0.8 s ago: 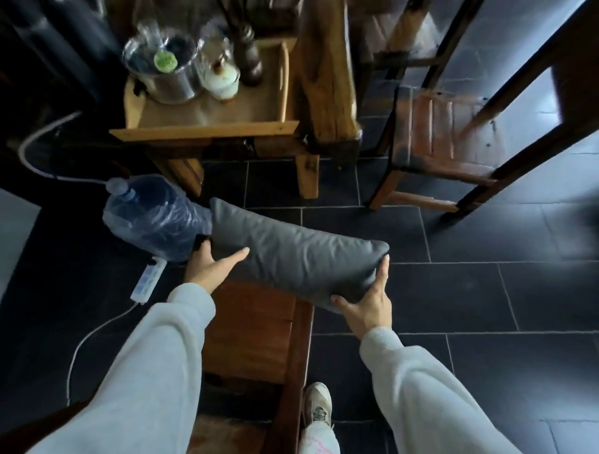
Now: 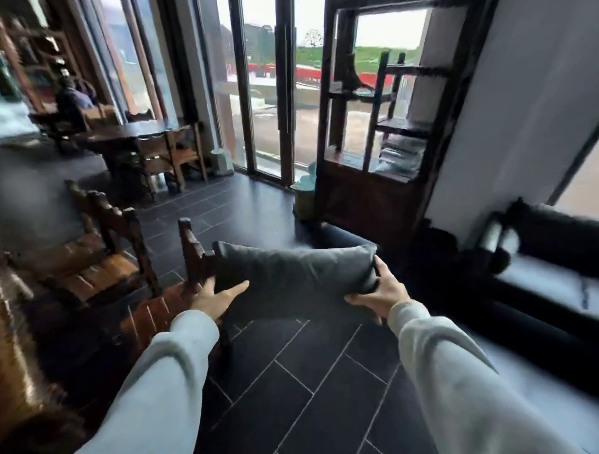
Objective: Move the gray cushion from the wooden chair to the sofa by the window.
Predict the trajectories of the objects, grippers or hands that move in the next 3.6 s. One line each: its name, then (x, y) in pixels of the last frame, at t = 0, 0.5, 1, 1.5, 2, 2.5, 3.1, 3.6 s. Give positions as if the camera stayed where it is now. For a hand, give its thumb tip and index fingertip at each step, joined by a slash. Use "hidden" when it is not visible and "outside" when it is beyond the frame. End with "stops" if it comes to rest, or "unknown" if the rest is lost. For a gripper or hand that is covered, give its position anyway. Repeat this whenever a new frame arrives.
gray rectangular cushion: (296, 279) (501, 255) outside outside outside outside outside outside
left hand: (249, 281)/(228, 277) (456, 231)/(435, 229) outside/(580, 213) outside outside outside outside outside
right hand: (345, 300)/(370, 254) (561, 281)/(586, 269) outside outside outside outside outside outside

